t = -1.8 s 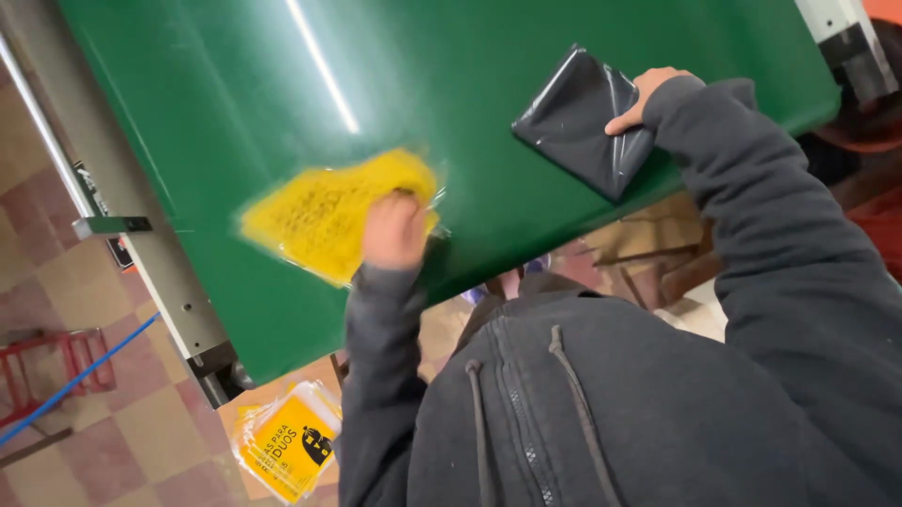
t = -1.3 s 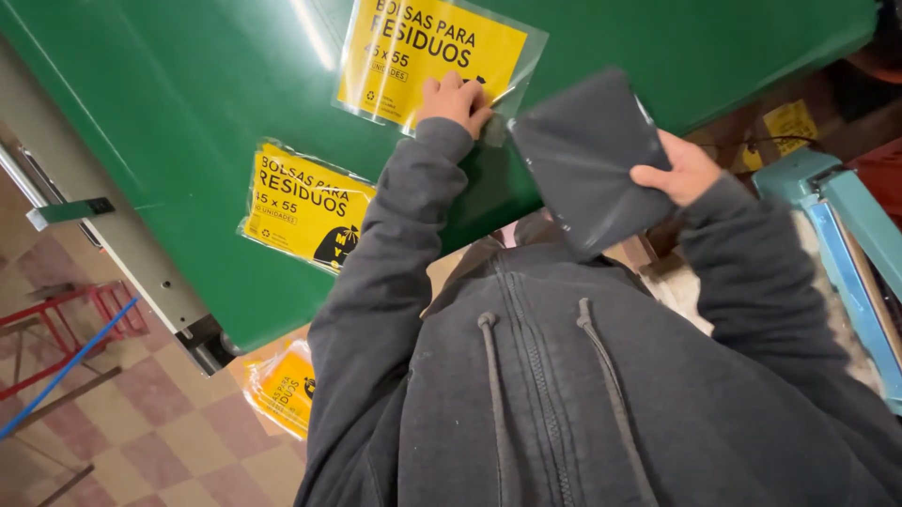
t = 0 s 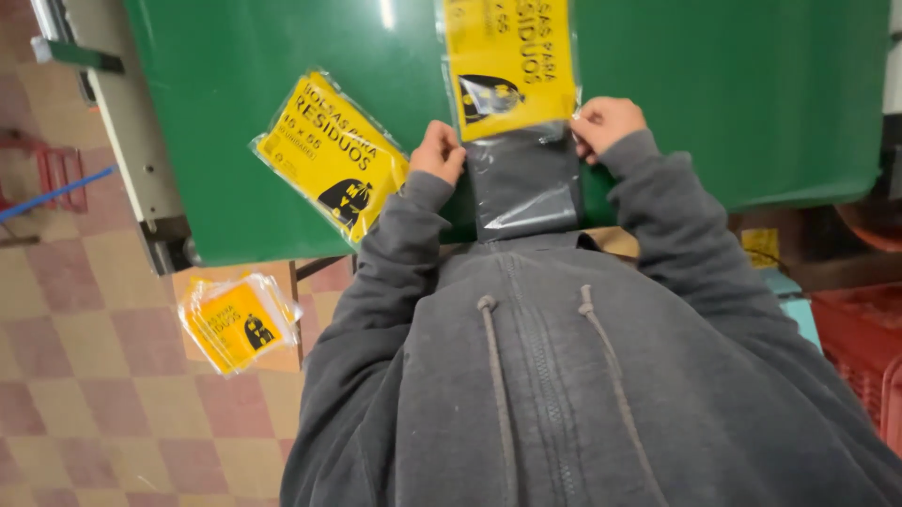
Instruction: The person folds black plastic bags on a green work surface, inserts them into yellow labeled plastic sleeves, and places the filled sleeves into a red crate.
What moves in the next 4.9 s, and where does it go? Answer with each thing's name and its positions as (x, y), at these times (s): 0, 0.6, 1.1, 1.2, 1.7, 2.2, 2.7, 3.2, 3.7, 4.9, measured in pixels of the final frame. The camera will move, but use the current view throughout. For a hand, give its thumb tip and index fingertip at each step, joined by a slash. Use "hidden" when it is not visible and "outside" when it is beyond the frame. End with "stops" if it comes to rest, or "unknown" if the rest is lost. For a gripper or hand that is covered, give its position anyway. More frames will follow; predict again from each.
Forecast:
folded black plastic bag: (523, 180) (471, 140) hidden hidden hidden hidden hidden hidden hidden hidden
yellow labeled plastic sleeve: (510, 68) (472, 135) (316, 179) (315, 164) (317, 149) (293, 157) (569, 409) (671, 427) (672, 372) (714, 371)
yellow labeled sleeve of bags: (335, 158) (335, 158) (335, 158) hidden hidden hidden hidden hidden (682, 434) (710, 443)
left hand: (463, 147)/(452, 144) (396, 180)/(388, 172) (275, 234)/(264, 227) (312, 238)/(307, 232) (358, 163)/(313, 119) (341, 175)/(300, 127) (517, 349)/(524, 329) (692, 404)/(692, 400) (718, 334)/(715, 332) (780, 328)/(761, 316)
right hand: (576, 119)/(579, 130) (549, 76)/(554, 100) (380, 140)/(386, 147) (403, 161)/(411, 161) (415, 160)/(422, 165) (358, 164)/(367, 160) (469, 437)/(457, 433) (718, 474)/(724, 462) (737, 464)/(740, 462) (772, 479)/(789, 494)

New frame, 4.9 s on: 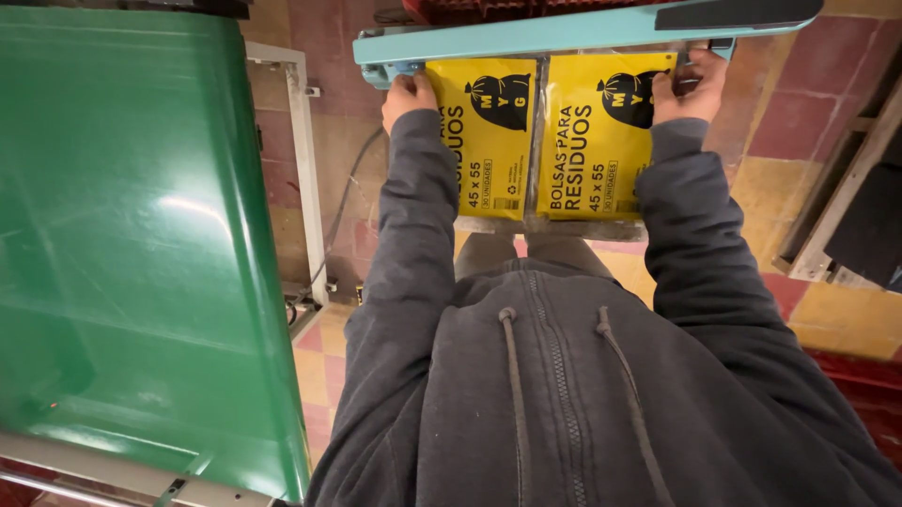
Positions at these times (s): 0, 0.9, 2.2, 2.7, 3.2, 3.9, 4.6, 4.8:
light blue heat sealer: (564, 34) (564, 34) (550, 42) (551, 48) (541, 54) (542, 58) stops
left hand: (419, 71)/(416, 80) (515, 121)/(481, 70) (561, 156)/(527, 96) (596, 162)/(594, 103) (551, 197)/(528, 134) (515, 173)/(507, 134) (528, 167)/(514, 113) (527, 167)/(514, 114)
right hand: (664, 73)/(692, 53) (546, 122)/(569, 59) (612, 40)/(613, 23) (614, 39)/(615, 24) (603, 44)/(608, 29) stops

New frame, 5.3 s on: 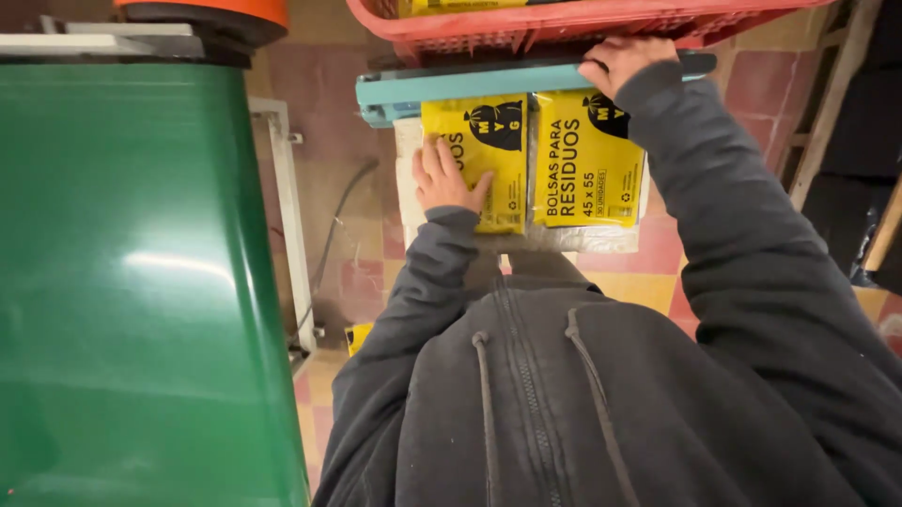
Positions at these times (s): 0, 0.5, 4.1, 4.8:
light blue heat sealer: (528, 83) (496, 40) stops
black plastic bag: hidden hidden (31, 288) (12, 298)
left hand: (490, 175)/(439, 139) (466, 155)/(431, 142) (199, 338)/(177, 333) (191, 343)/(170, 346)
right hand: (580, 67)/(595, 59) (641, 109)/(650, 113) outside (83, 227)/(46, 190)

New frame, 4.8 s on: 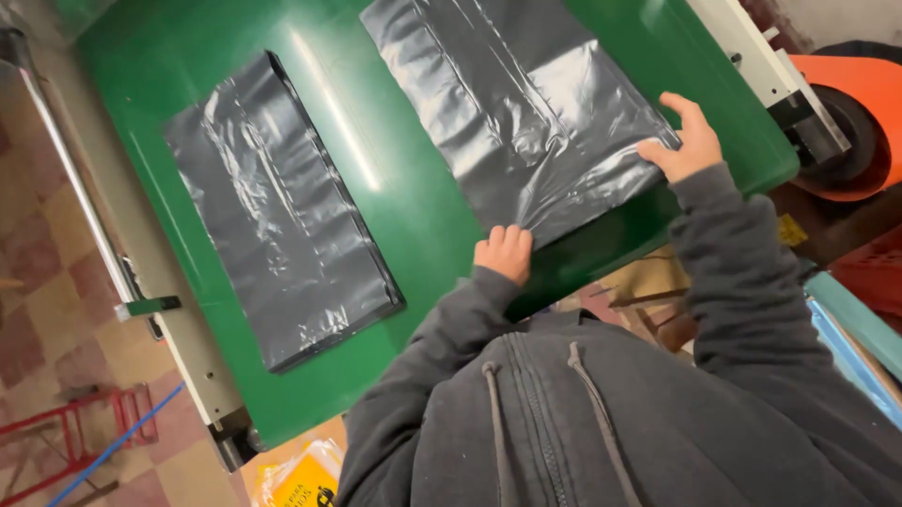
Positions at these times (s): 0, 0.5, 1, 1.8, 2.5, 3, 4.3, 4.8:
black plastic bag: (519, 106) (513, 118) (502, 126) (544, 155) (568, 189) (582, 177) stops
black plastic bag: (282, 211) (282, 211) (282, 211) (282, 211) (282, 211) (282, 211) (338, 250) (349, 209)
left hand: (532, 259)/(522, 244) (455, 143)/(446, 143) (448, 149)/(437, 162) (547, 178)/(526, 133) (524, 205)/(529, 214) (513, 184)/(486, 177) (299, 371)/(293, 366) (267, 261)/(260, 260)
right hand: (641, 146)/(661, 105) (563, 29)/(580, 14) unknown

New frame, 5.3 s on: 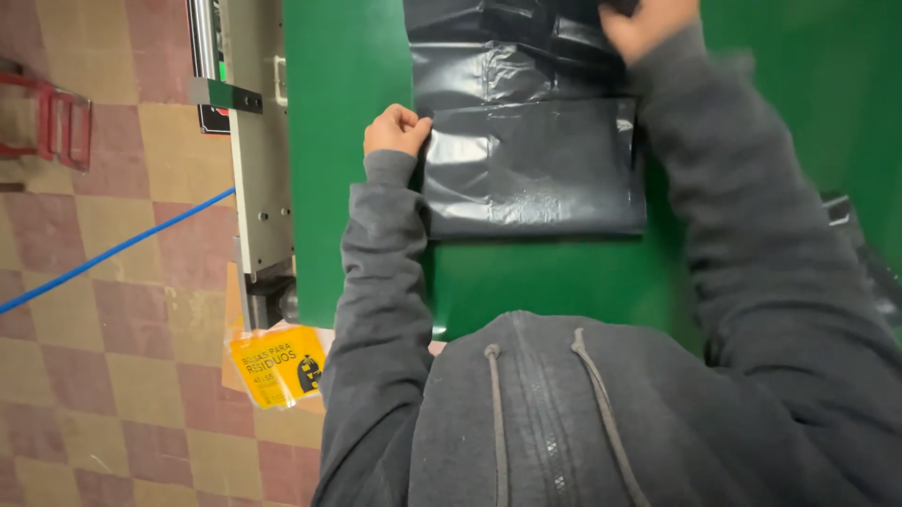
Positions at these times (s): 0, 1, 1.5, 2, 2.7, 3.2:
black plastic bag: (528, 124) (535, 241) (565, 234) (543, 232) (590, 234) (604, 333)
yellow labeled plastic sleeve: hidden hidden hidden (249, 437) (257, 378) (433, 280)
left hand: (427, 119)/(414, 124) (507, 290)/(505, 279) (516, 216)/(486, 198) (382, 353)/(369, 349) (293, 358)/(296, 354) (515, 256)/(510, 253)

